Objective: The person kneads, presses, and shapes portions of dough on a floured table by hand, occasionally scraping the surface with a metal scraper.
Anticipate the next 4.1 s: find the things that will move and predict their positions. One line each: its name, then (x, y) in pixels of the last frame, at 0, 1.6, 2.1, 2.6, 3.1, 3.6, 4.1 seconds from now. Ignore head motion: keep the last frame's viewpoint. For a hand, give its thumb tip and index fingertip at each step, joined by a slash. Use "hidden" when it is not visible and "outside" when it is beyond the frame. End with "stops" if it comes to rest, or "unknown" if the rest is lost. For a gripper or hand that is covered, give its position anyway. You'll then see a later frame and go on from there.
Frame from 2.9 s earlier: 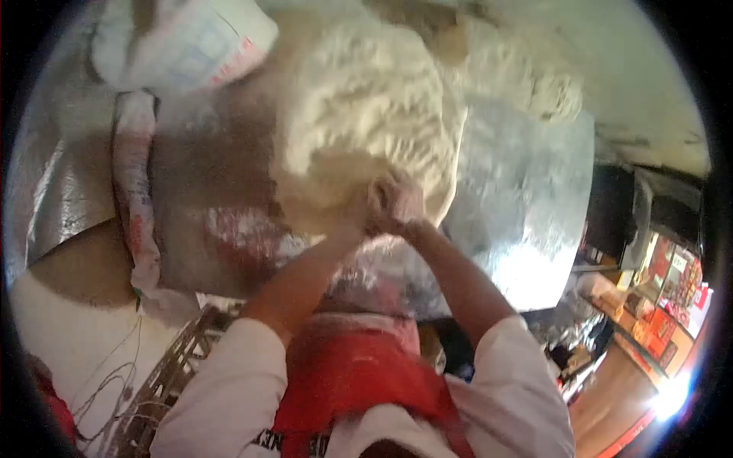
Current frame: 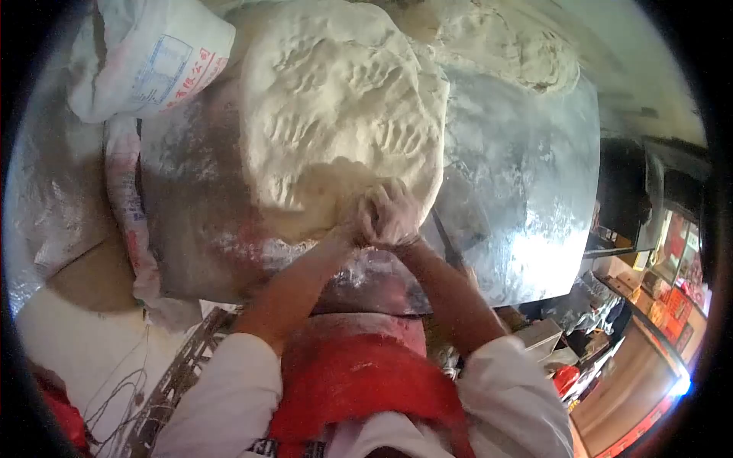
smooth large dough portion: (341, 120) (329, 101) (327, 101) (329, 110) (335, 160) (338, 157) (335, 132)
left hand: (388, 193)/(390, 174) (301, 90)/(315, 79) (279, 21)/(271, 15) (303, 13)/(276, 4) (300, 232)/(307, 207) (406, 119)/(414, 104) (397, 115)/(407, 103)
right hand: (370, 195)/(375, 178) (305, 76)/(303, 71) (343, 16)/outside (339, 33)/(347, 10) (378, 210)/(379, 185) (403, 167)/(416, 134) (379, 119)/(366, 91)

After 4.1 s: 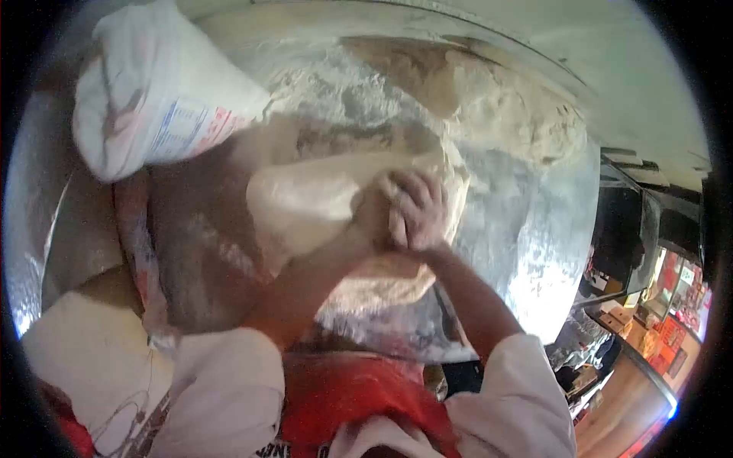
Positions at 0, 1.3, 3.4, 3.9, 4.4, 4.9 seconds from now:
smooth large dough portion: (349, 220) (323, 231) (331, 213) (331, 216) (348, 208) (366, 198)
left hand: (408, 205)/(418, 189) (283, 194)/(289, 169) (297, 216)/(299, 198) (280, 240)/(293, 236) (344, 185)/(363, 174) (418, 188)/(434, 184)
right hand: (392, 213)/(382, 184) (259, 211)/(243, 183) (284, 245)/(268, 223) (286, 272)/(266, 252) (343, 206)/(342, 175) (421, 219)/(429, 188)

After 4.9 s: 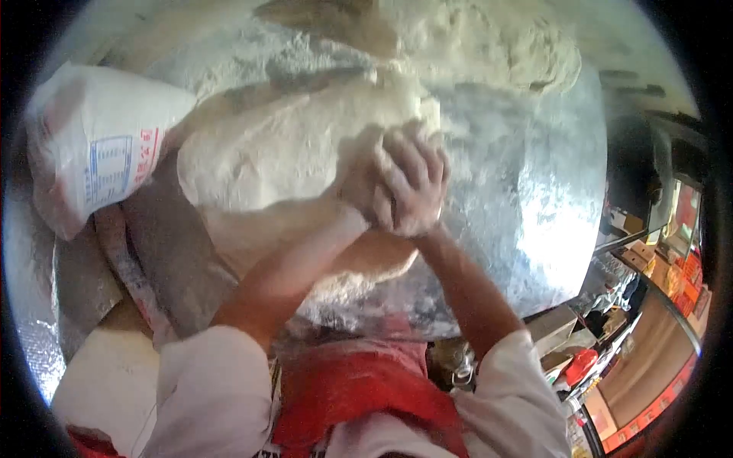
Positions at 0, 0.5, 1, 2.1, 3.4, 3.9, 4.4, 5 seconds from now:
smooth large dough portion: (312, 177) (308, 189) (307, 182) (308, 232) (314, 266) (321, 254) (313, 210) (313, 204)
left hand: (378, 149)/(399, 139) (344, 216)/(353, 187) (232, 198)/(228, 173) (238, 275)/(238, 248) (297, 339)/(276, 301) (249, 301)/(248, 289) (237, 133)/(220, 112) (233, 191)/(240, 175)
right hand: (379, 189)/(378, 149) (341, 241)/(331, 205) (224, 232)/(199, 211) (352, 258)/(358, 214) (337, 313)/(326, 308) (405, 238)/(409, 211) (376, 294)/(381, 283) (357, 206)/(358, 190)

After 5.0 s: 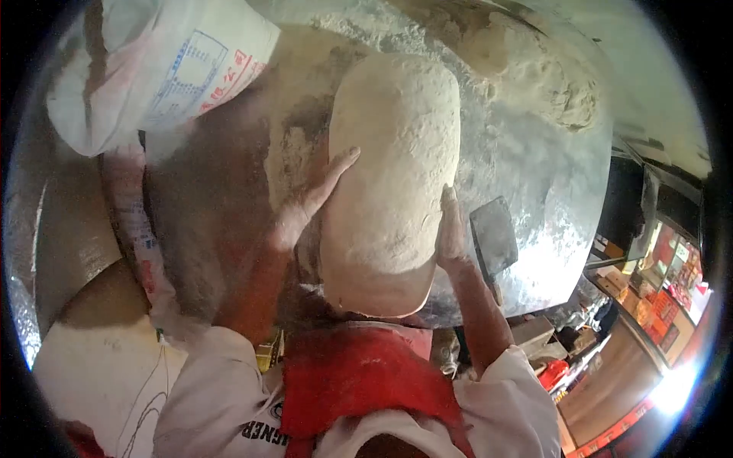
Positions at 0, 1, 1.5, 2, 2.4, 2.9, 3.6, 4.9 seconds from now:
smooth large dough portion: (389, 183) (259, 198) (250, 199) stops
metal cleaver scraper with wooden handle: (494, 238) (494, 238) (476, 223) (571, 174) stops
thin wooden rolling pin: hidden hidden (552, 34) (552, 34) (552, 34) (564, 58) (462, 256) (355, 309)
left hand: (356, 150)/(339, 137) (199, 205)/(181, 167) (291, 253)/(246, 232) (384, 243)/(360, 214) (539, 99)/(538, 62) (506, 214)/(515, 192) (384, 298)/(357, 285) (337, 329)/(315, 294)
right hand: (451, 192)/(438, 179) (415, 242)/(440, 216) (503, 278)/(517, 265) (585, 194)/(592, 185) (603, 81)/(604, 72) (597, 92)/(601, 79) (474, 307)/(474, 306) (394, 368)/(400, 342)

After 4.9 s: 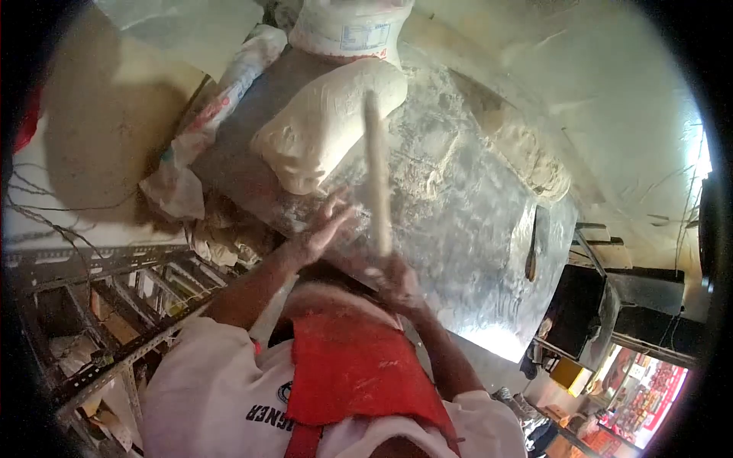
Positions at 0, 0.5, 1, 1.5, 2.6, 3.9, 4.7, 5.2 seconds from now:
rough lumpy dough portion: (527, 155) (527, 155) (527, 155) (527, 155) (527, 155) (527, 155) (525, 176) (462, 215)
thin wooden rolling pin: (377, 181) (239, 159) (246, 150) (256, 139) stops
left hand: (342, 211)/(337, 186) (233, 176)/(224, 166) (235, 164)/(228, 151) (312, 122)/(316, 106) (297, 143)/(297, 135) (528, 145)/(522, 132) (509, 175)/(512, 160) (453, 211)/(439, 204)
right hand: (374, 268)/(385, 252) (410, 303)/(416, 291) (428, 310)/(428, 309) (430, 309)/(433, 312) (433, 297)/(435, 305) (568, 196)/(574, 195) (553, 210)/(560, 202) (530, 282)/(533, 275)

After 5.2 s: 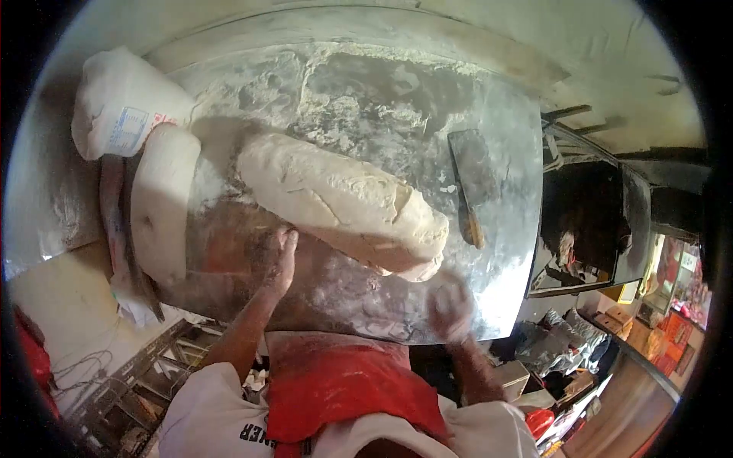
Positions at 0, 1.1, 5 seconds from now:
rough lumpy dough portion: (344, 204) (321, 204) (320, 200)
metal cleaver scraper with wooden handle: (473, 172) (475, 172) (330, 42)
left hand: (293, 233)/(288, 224) (355, 185)/(352, 150) unknown
right hand: (433, 289)/(434, 276) (465, 220)/(478, 204) (361, 69)/(371, 72)

